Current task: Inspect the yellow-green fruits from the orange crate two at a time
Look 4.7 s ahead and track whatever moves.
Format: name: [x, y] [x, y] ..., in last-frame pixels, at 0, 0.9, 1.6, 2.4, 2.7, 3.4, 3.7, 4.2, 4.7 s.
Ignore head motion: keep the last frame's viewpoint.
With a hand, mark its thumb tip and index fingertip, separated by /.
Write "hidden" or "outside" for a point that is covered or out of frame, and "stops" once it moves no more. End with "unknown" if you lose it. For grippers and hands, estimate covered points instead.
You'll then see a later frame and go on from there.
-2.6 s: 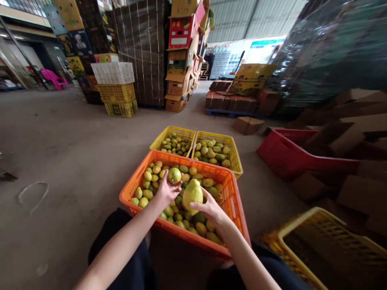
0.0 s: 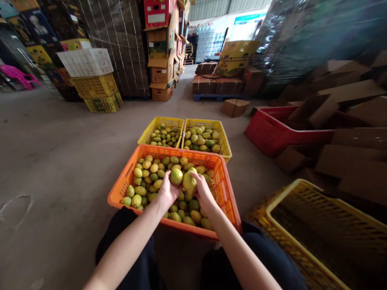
large pear-shaped yellow-green fruit: [190, 181] [193, 182] [195, 181] [198, 182] [198, 182] [197, 180] [195, 181] [198, 179] [198, 179]
right hand: [191, 172]/[191, 175] [195, 171]/[193, 172] [200, 170]/[195, 172] [202, 176]/[199, 174] [202, 176]/[199, 172] [199, 177]/[196, 172] [198, 175]/[193, 172] [204, 173]/[199, 171] [202, 172]/[195, 172]

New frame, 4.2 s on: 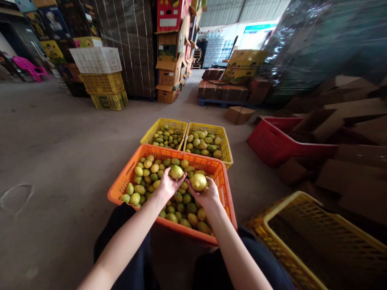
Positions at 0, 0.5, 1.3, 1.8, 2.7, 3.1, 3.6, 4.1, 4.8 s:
large pear-shaped yellow-green fruit: [198, 182] [198, 182] [199, 176] [200, 172] [199, 174] [199, 174] [200, 174] [197, 180] [195, 178]
left hand: [171, 168]/[179, 167] [171, 167]/[183, 170] [179, 165]/[176, 161] [191, 177]/[183, 163] [190, 179]/[187, 165] [189, 179]/[187, 165] [193, 180]/[187, 165] [177, 165]/[183, 169] unknown

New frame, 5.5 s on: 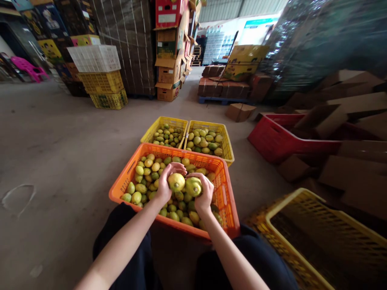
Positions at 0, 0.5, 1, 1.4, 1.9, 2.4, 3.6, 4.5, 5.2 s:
small round yellow-green fruit: [177, 182] [174, 181] [174, 177] [172, 175] [169, 173] [170, 177] [173, 168] [175, 168] [179, 170]
large pear-shaped yellow-green fruit: [193, 186] [189, 183] [188, 181] [195, 179] [195, 180] [194, 180] [195, 177] [195, 178] [207, 169]
left hand: [171, 164]/[182, 168] [170, 170]/[173, 171] [171, 166]/[174, 168] [168, 165]/[170, 168] [163, 165]/[168, 166] [165, 169]/[172, 169] [166, 162]/[178, 164] [168, 163]/[183, 170] [188, 178]/[181, 163]
right hand: [200, 177]/[188, 179] [197, 172]/[189, 174] [188, 170]/[187, 172] [199, 166]/[195, 167] [199, 171]/[197, 172] [198, 175]/[196, 172] [200, 171]/[194, 170] [200, 171]/[194, 173] [197, 169]/[209, 163]

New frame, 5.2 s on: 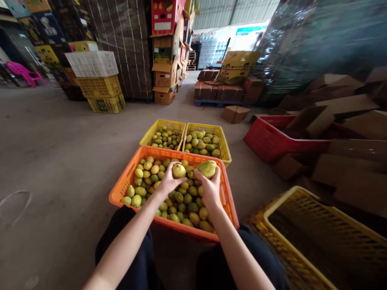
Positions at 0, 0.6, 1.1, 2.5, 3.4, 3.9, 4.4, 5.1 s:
small round yellow-green fruit: [178, 171] [168, 168] [172, 164] [174, 161] [177, 163] [181, 166] [179, 165] [177, 163]
large pear-shaped yellow-green fruit: [206, 169] [190, 171] [191, 167] [195, 167] [199, 167] [198, 169] stops
left hand: [187, 179]/[180, 164] [177, 176]/[170, 161] [177, 169]/[168, 158] [171, 162]/[174, 158] [173, 163]/[179, 163] [172, 164]/[181, 162] [177, 166]/[180, 161] [169, 161]/[177, 159]
right hand: [197, 169]/[208, 164] [182, 175]/[193, 163] [188, 173]/[194, 164] [203, 167]/[199, 164] [208, 164]/[198, 163] [205, 165]/[201, 163] [202, 166]/[193, 165] [202, 168]/[196, 164]

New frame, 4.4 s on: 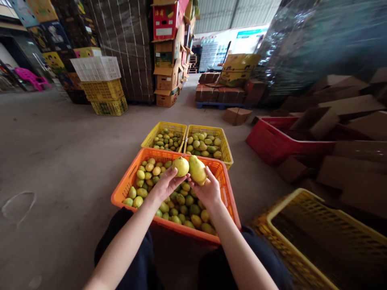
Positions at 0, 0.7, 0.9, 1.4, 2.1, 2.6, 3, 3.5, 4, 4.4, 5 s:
small round yellow-green fruit: [180, 167] [178, 165] [176, 164] [174, 166] [166, 175] [186, 205] [180, 181] hidden hidden hidden hidden
large pear-shaped yellow-green fruit: [197, 170] [197, 170] [196, 171] [201, 175] [196, 180] [206, 179] [222, 180] [202, 193] [190, 180] hidden hidden
left hand: [177, 168]/[181, 163] [170, 162]/[178, 161] [169, 162]/[177, 160] [169, 161]/[177, 162] [162, 164]/[167, 159] [193, 196]/[194, 197] [168, 173]/[169, 173] [162, 175]/[165, 175] [163, 174]/[166, 174] [163, 175]/[167, 176] [162, 175]/[166, 179]
right hand: [203, 167]/[194, 166] [202, 169]/[197, 166] [202, 169]/[198, 165] [206, 167]/[198, 166] [202, 170]/[195, 165] [212, 170]/[206, 165] [230, 171]/[223, 165] [203, 184]/[196, 183] [199, 178]/[197, 182] [212, 177]/[209, 175] [200, 207]/[202, 199]

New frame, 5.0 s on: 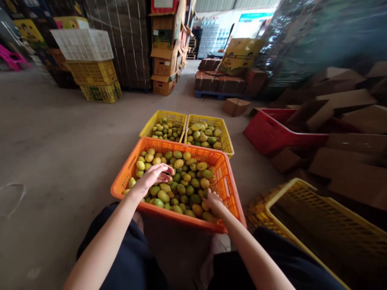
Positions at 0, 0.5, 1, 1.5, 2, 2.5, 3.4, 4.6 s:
oval green fruit: hidden [199, 187] [262, 192] [271, 183] [251, 173] [238, 175] [210, 178] hidden
oval ridged yellow fruit: hidden hidden hidden hidden hidden [181, 172] [190, 173] [175, 259]
left hand: [168, 166]/[172, 170] [162, 159]/[166, 163] [181, 159]/[184, 163] [176, 178]/[171, 166] [175, 179]/[172, 164] [180, 166]/[186, 179] [185, 159]/[200, 161] [170, 235]/[185, 234]
right hand: [201, 196]/[203, 188] [197, 183]/[201, 181] [253, 175]/[248, 178] [270, 175]/[268, 169] [250, 167]/[248, 164] [240, 165]/[237, 168] [219, 164]/[210, 168] [164, 271]/[175, 243]

